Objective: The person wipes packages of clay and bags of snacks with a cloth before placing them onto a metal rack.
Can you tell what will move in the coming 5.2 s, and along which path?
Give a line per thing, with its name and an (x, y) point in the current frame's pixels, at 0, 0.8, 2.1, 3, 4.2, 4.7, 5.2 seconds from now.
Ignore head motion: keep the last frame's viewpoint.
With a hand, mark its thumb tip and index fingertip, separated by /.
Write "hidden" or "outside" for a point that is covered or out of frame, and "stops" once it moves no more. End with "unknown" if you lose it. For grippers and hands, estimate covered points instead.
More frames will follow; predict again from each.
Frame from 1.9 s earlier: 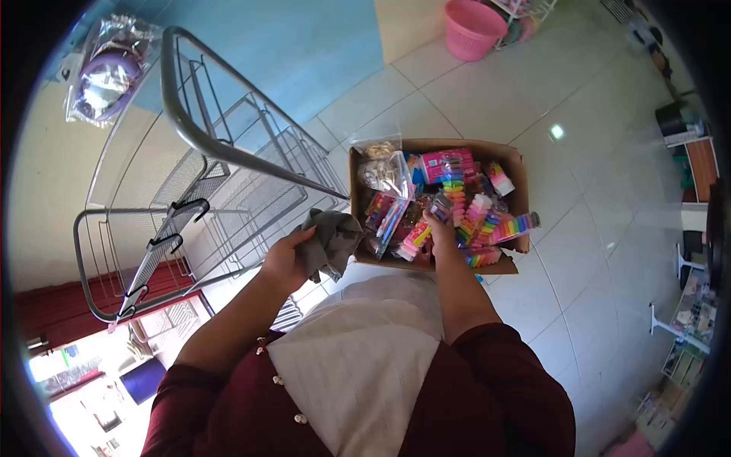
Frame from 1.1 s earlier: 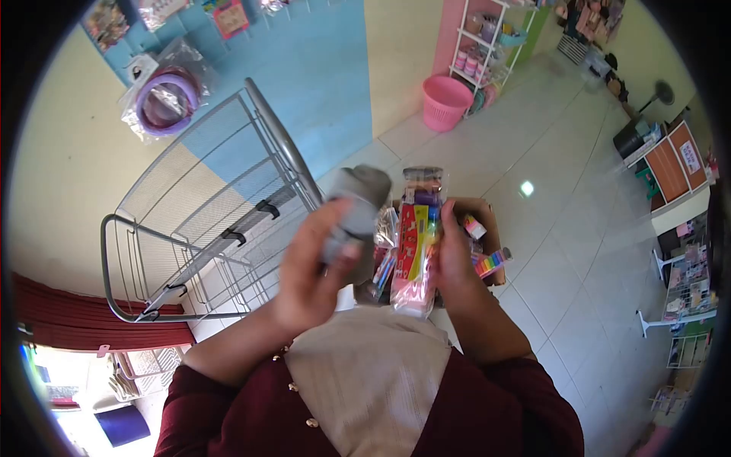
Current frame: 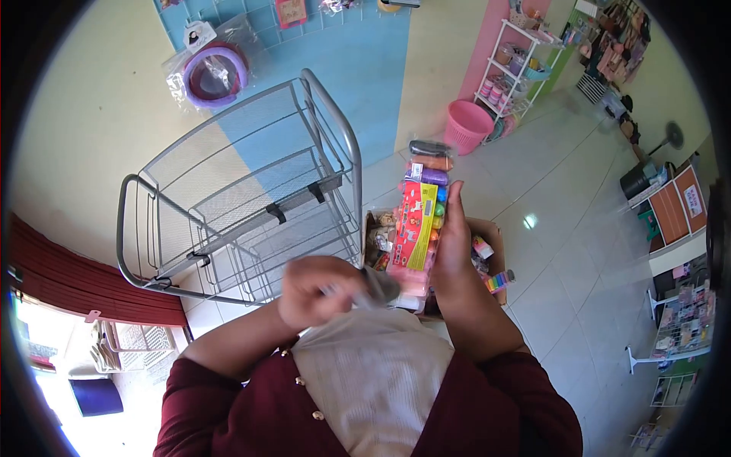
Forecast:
gray cleaning cloth: (376, 288) (378, 232) (358, 248) (396, 212) (421, 194) (406, 189) (367, 248)
rainbow clay package: (419, 225) (424, 213) (437, 220) (409, 259) (407, 255) (438, 234) (454, 215)
left hand: (353, 291)/(363, 288) (365, 231)/(382, 220) (346, 234)/(358, 227) (384, 260)/(406, 244) (405, 231)/(421, 212) (390, 191)/(402, 173) (351, 205)/(376, 216)
right hand: (460, 183)/(408, 191) (475, 220)/(434, 166) (493, 191)/(436, 165) (411, 215)/(373, 240) (442, 201)/(401, 196) (480, 191)/(437, 178) (498, 177)/(459, 163)

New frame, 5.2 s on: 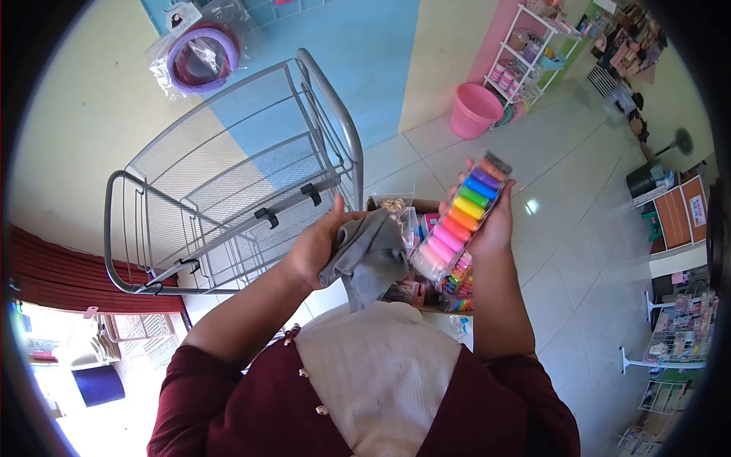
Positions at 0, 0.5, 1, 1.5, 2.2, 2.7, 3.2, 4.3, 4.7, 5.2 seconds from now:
gray cleaning cloth: (368, 254) (441, 239) (426, 251) (413, 281) (409, 279) (380, 221) (393, 263) (423, 275) (396, 247) (406, 238)
rainbow clay package: (463, 217) (432, 237) (419, 253) (427, 234) (438, 215) (434, 216) (438, 218) (418, 249) (385, 274) (402, 274)
left hand: (351, 206)/(379, 217) (420, 229)/(429, 185) (415, 294)/(447, 260) (403, 319)/(431, 310) (388, 291)/(415, 282) (371, 222)/(380, 195) (395, 255)/(408, 246) (403, 280)/(422, 266) (380, 244)/(398, 228) (391, 255)/(414, 237)
right hand: (514, 180)/(472, 160) (476, 198)/(436, 185) (449, 203)/(419, 204) (463, 177)/(408, 179) (488, 172)/(444, 158) (502, 169)/(444, 144) (500, 172)/(449, 154) (443, 205)/(411, 212) (397, 230)/(383, 218) (426, 228)/(388, 230)

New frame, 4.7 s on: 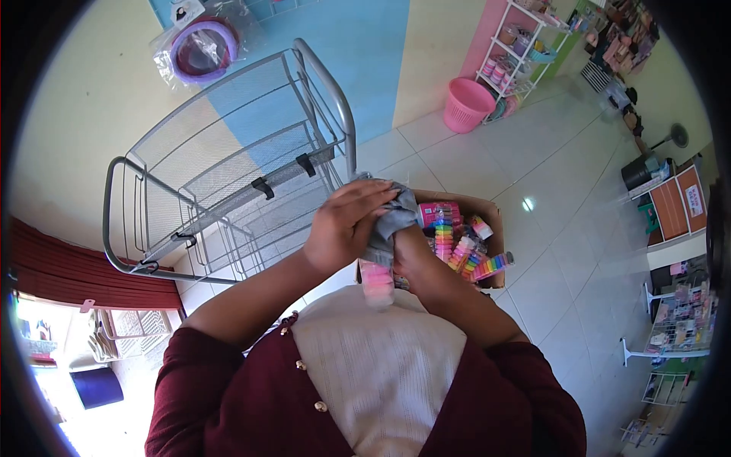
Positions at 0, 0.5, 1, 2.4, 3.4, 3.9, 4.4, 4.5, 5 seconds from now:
gray cleaning cloth: (388, 215) (398, 206) (392, 275) (252, 195) (243, 156) (334, 266) (380, 257) (380, 247) (433, 179)
rainbow clay package: (379, 251) (397, 251) (470, 192) (265, 112) (298, 111) stops
rainbow clay package: (443, 238) (443, 238) (443, 238) (443, 238) (442, 236) (441, 236) (428, 233) (433, 229) (427, 231)
left hand: (372, 214)/(390, 195) (384, 225)/(406, 203) (379, 275)/(398, 257) (257, 125)/(247, 126) (258, 113)/(268, 115) (337, 244)/(355, 244) (373, 238)/(386, 245) (372, 232)/(386, 239) (415, 208)/(438, 179)
right hand: (390, 204)/(376, 194) (418, 203)/(382, 206) (521, 173)/(483, 142) (280, 109)/(293, 103) (344, 123)/(346, 98) (447, 242)/(460, 235) (430, 248)/(447, 238) (431, 243)/(446, 236) (457, 213)/(427, 209)

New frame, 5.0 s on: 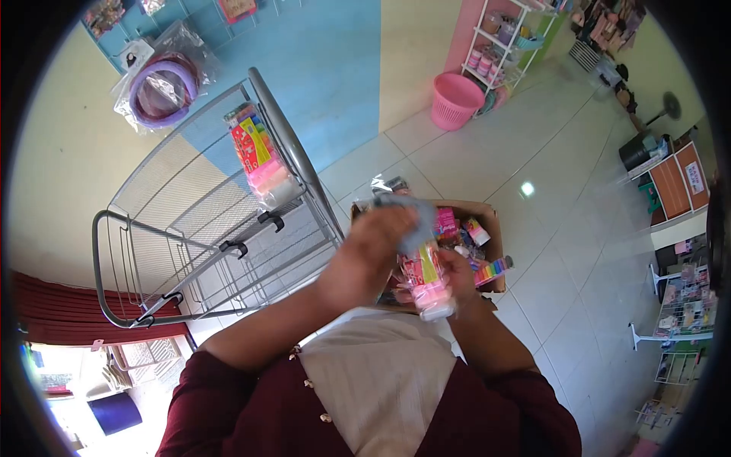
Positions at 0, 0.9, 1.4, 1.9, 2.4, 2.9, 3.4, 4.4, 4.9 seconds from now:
gray cleaning cloth: (409, 221) (387, 244) (351, 219) (307, 218) (388, 237) (395, 294) (369, 230) (413, 337) (412, 294)
rainbow clay package: (417, 254) (407, 259) (418, 271) (421, 273) (404, 256) (393, 223) (389, 267) (413, 252) (402, 258)
left hand: (392, 253)/(414, 222) (361, 271)/(390, 245) (338, 224)/(362, 201) (310, 250)/(316, 220) (368, 285)/(405, 258) (364, 315)/(402, 297) (338, 263)/(372, 235) (365, 331)/(412, 332) (399, 320)/(407, 276)
right hand: (442, 245)/(409, 243) (433, 242)/(383, 244) (450, 266)/(393, 284) (458, 277)/(393, 288) (436, 242)/(388, 238) (427, 231)/(391, 225) (419, 241)/(383, 242) (441, 233)/(400, 245) (436, 244)/(398, 243)

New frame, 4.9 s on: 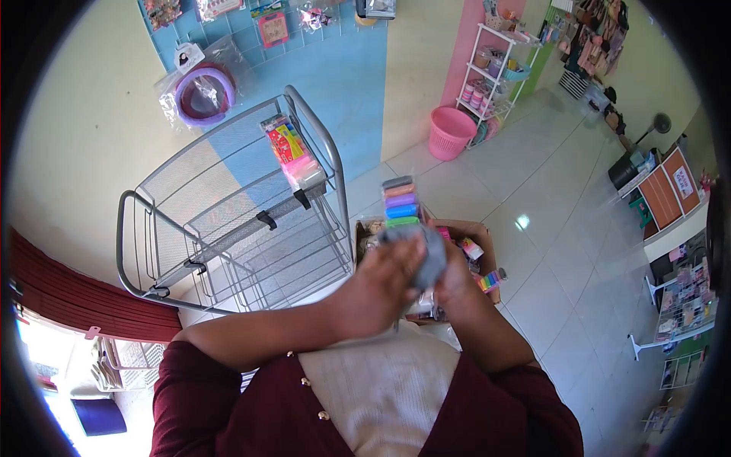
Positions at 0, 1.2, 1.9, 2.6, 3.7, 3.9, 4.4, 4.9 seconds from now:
gray cleaning cloth: (417, 254) (401, 240) (352, 247) (212, 221) (247, 203) (236, 204) (307, 288) (399, 306)
rainbow clay package: (407, 234) (427, 211) (414, 194) (255, 166) (264, 161) stops
left hand: (407, 281)/(413, 236) (401, 271)/(403, 232) (345, 269)/(355, 255) (219, 164)/(234, 172) (257, 167)/(248, 168) (250, 167)/(245, 173) (324, 296)/(336, 277) (413, 295)/(411, 290)
right hand: (434, 222)/(403, 224) (458, 206)/(428, 200) (429, 185)/(397, 171) (234, 159)/(228, 154) (261, 195)/(266, 179) (284, 198)/(279, 187) (455, 250)/(462, 253) (438, 295)/(451, 290)

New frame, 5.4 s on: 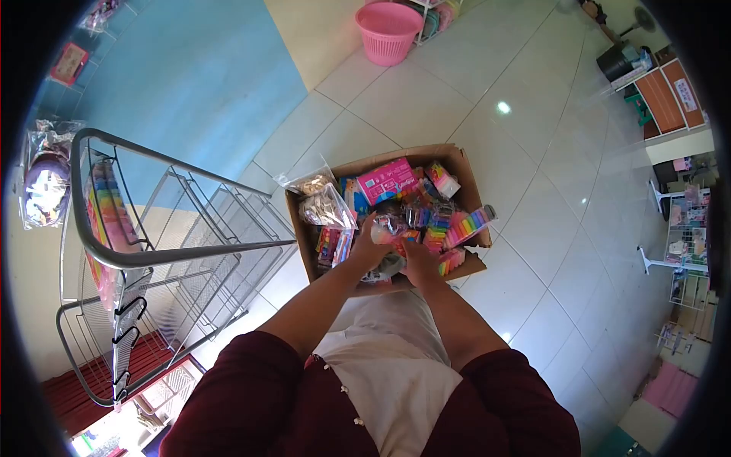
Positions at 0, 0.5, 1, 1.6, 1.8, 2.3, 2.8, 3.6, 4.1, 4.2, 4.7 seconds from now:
gray cleaning cloth: (384, 265) (360, 253) (299, 295) (174, 392) (180, 400) hidden (132, 427) (137, 421) (104, 394) (46, 339) (68, 340)
rainbow clay package: (394, 238) (394, 235) (349, 200) (81, 382) hidden hidden (110, 395) (109, 362) (125, 382) (125, 386) (125, 415)
left hand: (391, 249)/(370, 214) (371, 226)/(367, 215) (275, 247)/(280, 219) (151, 357)/(133, 311) (140, 355)/(125, 314) unknown
right hand: (402, 266)/(407, 240) (412, 254)/(418, 231) (431, 189)/(414, 160) (156, 405)/(184, 203) (136, 429)/(144, 208) (228, 423)/(129, 241) (184, 308)/(159, 336) (162, 287)/(155, 322) (160, 304)/(164, 331) (157, 309)/(165, 336) (159, 323)/(167, 360)

